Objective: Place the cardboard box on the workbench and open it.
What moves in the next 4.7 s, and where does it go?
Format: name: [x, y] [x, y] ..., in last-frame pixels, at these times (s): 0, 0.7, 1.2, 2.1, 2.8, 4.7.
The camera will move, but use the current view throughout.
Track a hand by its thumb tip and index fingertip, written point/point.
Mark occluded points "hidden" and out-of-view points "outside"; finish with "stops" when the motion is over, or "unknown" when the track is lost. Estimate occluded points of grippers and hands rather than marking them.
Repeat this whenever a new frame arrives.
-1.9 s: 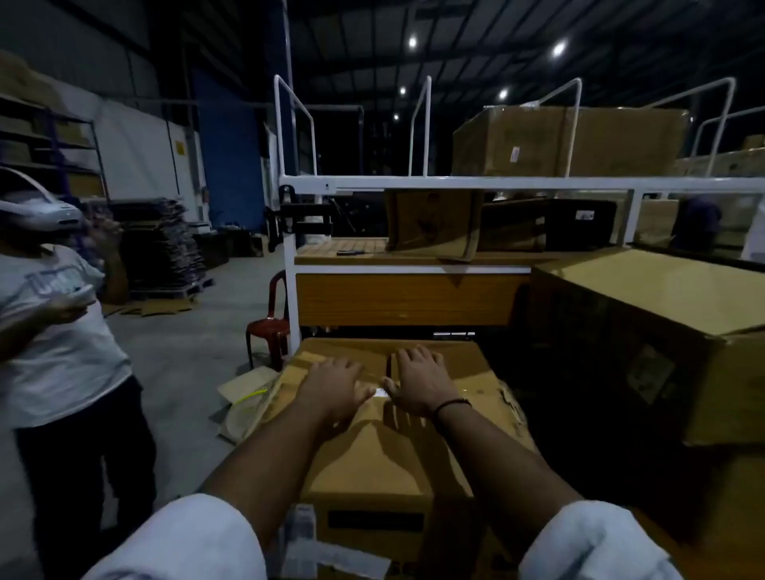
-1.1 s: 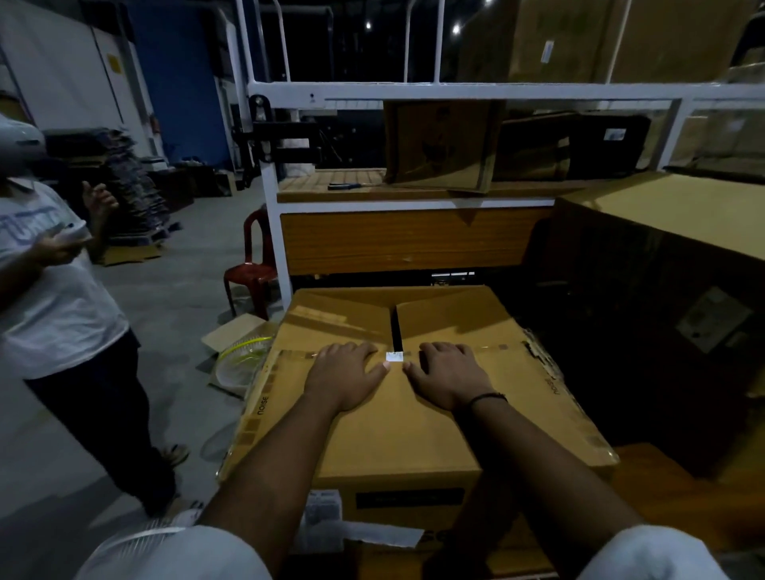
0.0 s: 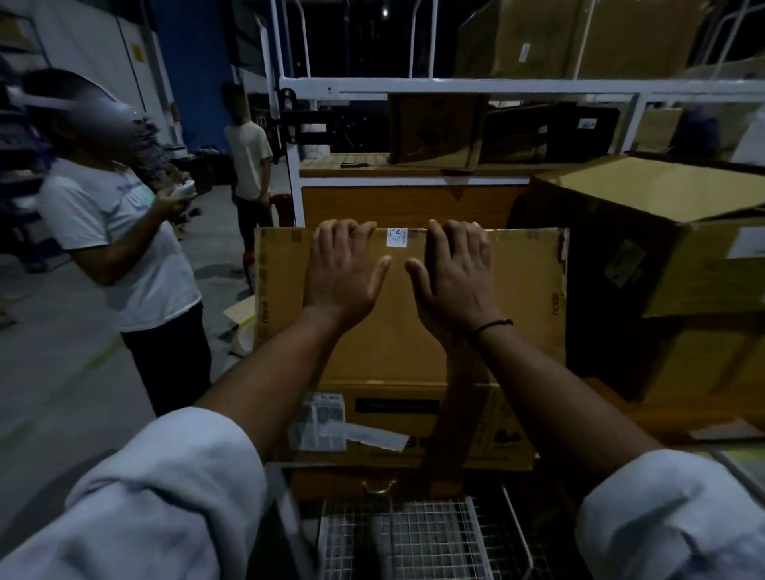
large brown cardboard box: [406, 365] [451, 433] [423, 414] [410, 356] [402, 353] [384, 365]
left hand: [385, 257]/[365, 226] [411, 315]/[384, 337] [415, 502]/[405, 420] [391, 430]/[401, 365] [399, 419]/[395, 345] [317, 335]/[294, 328]
right hand: [414, 258]/[437, 226] [434, 362]/[462, 342] [424, 560]/[423, 442] [428, 408]/[429, 369] [387, 367]/[401, 361] [318, 344]/[345, 348]

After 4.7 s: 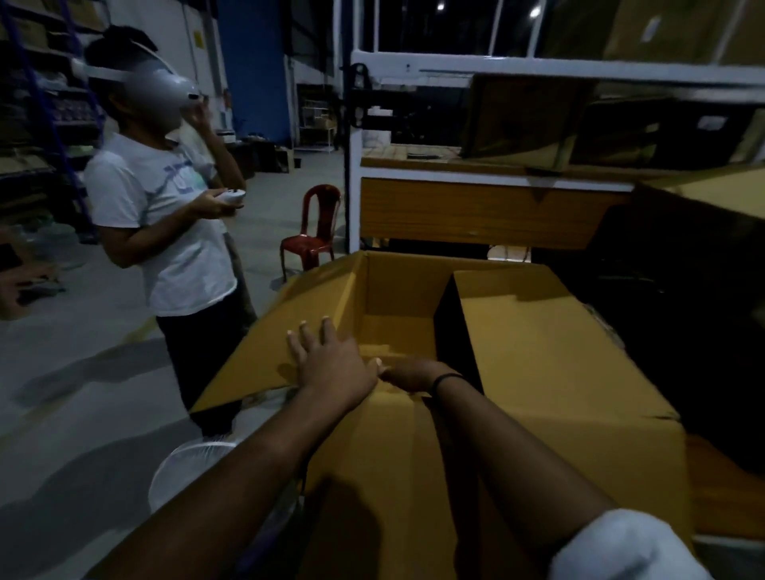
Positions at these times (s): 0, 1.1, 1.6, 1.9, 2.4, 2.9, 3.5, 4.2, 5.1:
large brown cardboard box: [454, 401] [426, 372] [416, 379] [413, 380] [410, 384] [407, 390] [404, 393] [403, 414] [425, 414]
left hand: [379, 357]/[349, 343] [652, 439]/[623, 433] [635, 438]/[594, 429] [615, 447]/[578, 439] [608, 459]/[580, 451] [614, 480]/[581, 469] [613, 502]/[587, 485] [676, 560]/[615, 548] [707, 518]/[661, 505]
right hand: [373, 363]/[399, 368] [627, 348]/[658, 308] [610, 347]/[627, 321] [599, 352]/[624, 322] [593, 365]/[626, 328] [592, 376]/[629, 352] [586, 392]/[624, 372] [616, 384]/[681, 348] [597, 392]/[622, 362]

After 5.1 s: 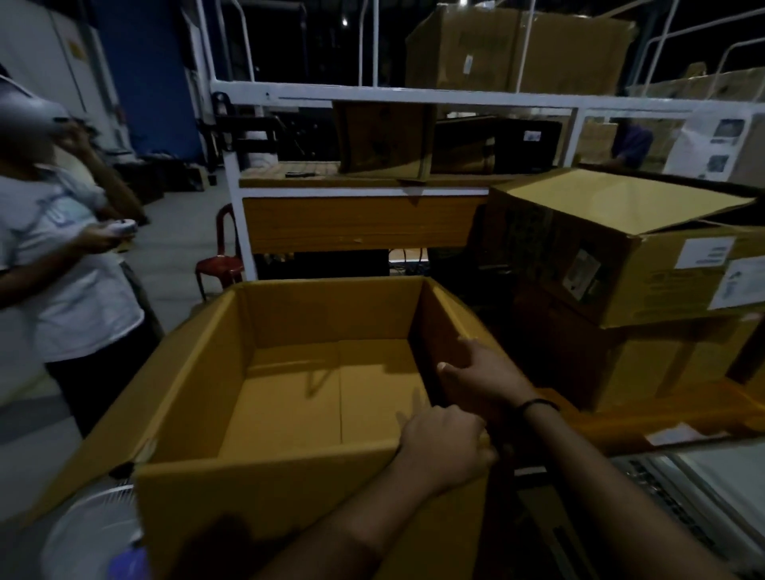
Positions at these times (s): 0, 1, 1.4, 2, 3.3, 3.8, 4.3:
large brown cardboard box: [329, 413] [343, 395] [343, 395] [335, 368] [339, 381] [334, 383] [338, 374]
left hand: [496, 443]/[473, 442] [315, 330]/[297, 341] [289, 281]/[273, 287] [261, 270]/[254, 281] [260, 294]/[244, 293] [246, 302]/[242, 309] [251, 291]/[239, 279]
right hand: [436, 363]/[461, 336] [409, 337]/[422, 308] [388, 293]/[408, 278] [410, 267]/[422, 276] [428, 286]/[435, 290] [434, 292]/[438, 286] [430, 283]/[436, 268]

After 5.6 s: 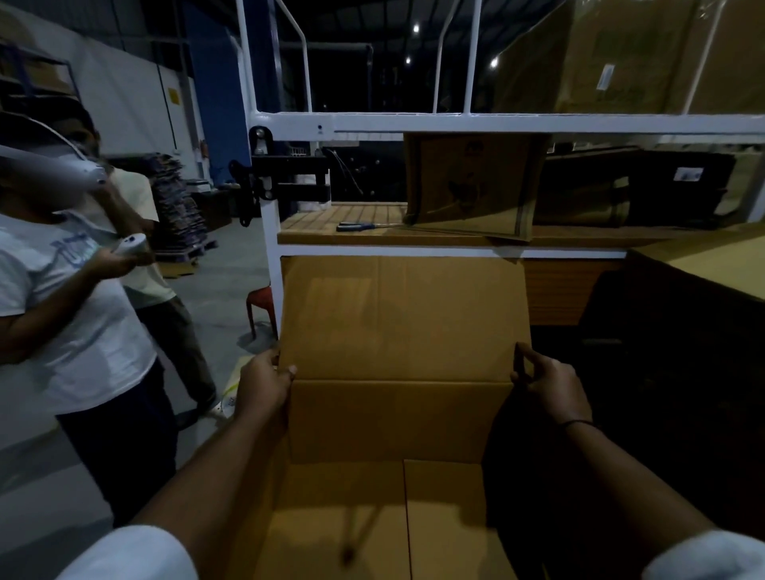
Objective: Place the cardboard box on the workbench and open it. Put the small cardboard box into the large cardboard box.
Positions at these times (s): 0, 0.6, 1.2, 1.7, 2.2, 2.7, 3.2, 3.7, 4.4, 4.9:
large brown cardboard box: [388, 478] outside stops
small yellowish cardboard box with white labels: [699, 335] [699, 335] [699, 335] [699, 335] [699, 335] outside outside outside outside outside
left hand: [293, 364]/[284, 352] [328, 424]/[305, 386] outside outside outside outside outside outside outside outside
right hand: [516, 376]/[522, 344] [497, 432]/[518, 382] outside/[597, 568] outside outside outside outside outside outside unknown

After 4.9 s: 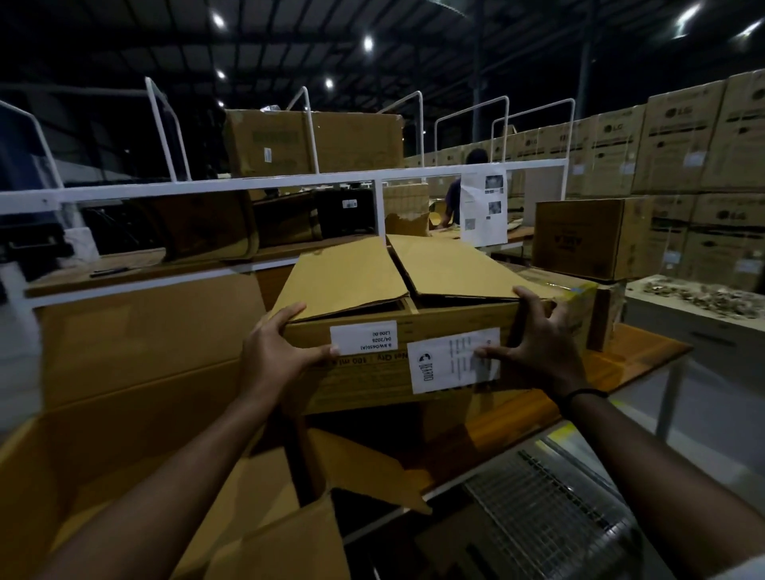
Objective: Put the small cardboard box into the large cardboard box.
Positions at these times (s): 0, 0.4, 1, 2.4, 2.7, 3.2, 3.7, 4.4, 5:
small yellowish cardboard box with white labels: [400, 329] [320, 352] [145, 439] [151, 481] [139, 491] [188, 470] [187, 468] [164, 469] [159, 470]
left hand: [339, 349]/[304, 301] [206, 396]/[174, 331] outside outside [156, 549]/[136, 500] [208, 558]/[206, 502] [208, 559]/[198, 498] outside outside
right hand: [475, 350]/[515, 291] [391, 389]/[437, 308] [180, 501]/[247, 386] [231, 501]/[264, 462] [207, 525]/[174, 505] [349, 419]/[367, 401] [339, 443]/[352, 450] [343, 445]/[352, 448] [257, 442]/[280, 430]

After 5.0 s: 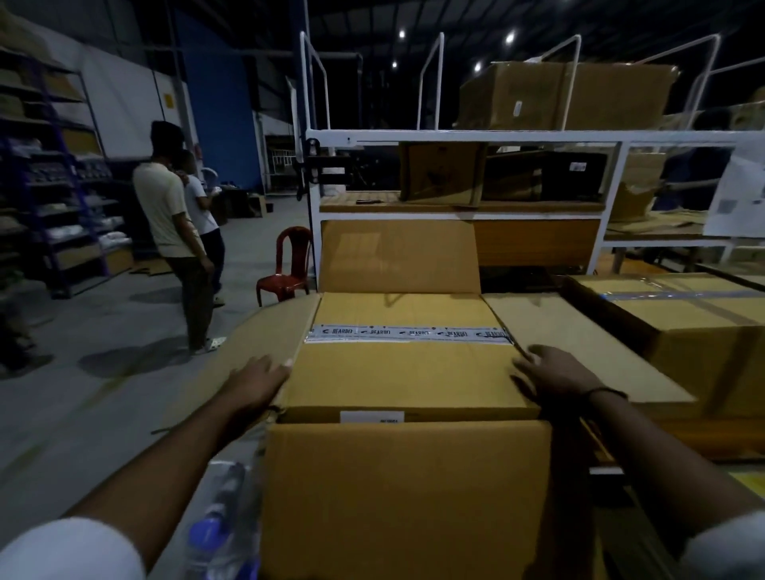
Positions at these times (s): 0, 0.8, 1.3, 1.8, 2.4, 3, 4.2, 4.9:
small yellowish cardboard box with white labels: [404, 359] [395, 370] [395, 377] [394, 369] [436, 354] [439, 389] [425, 387] [422, 389]
left hand: [289, 358]/[272, 360] [363, 376]/[340, 355] [367, 371]/[345, 357] [367, 352]/[349, 335] [427, 289]/[381, 293] [440, 456]/[399, 402] [332, 372]/[294, 370] [402, 457]/[366, 421]

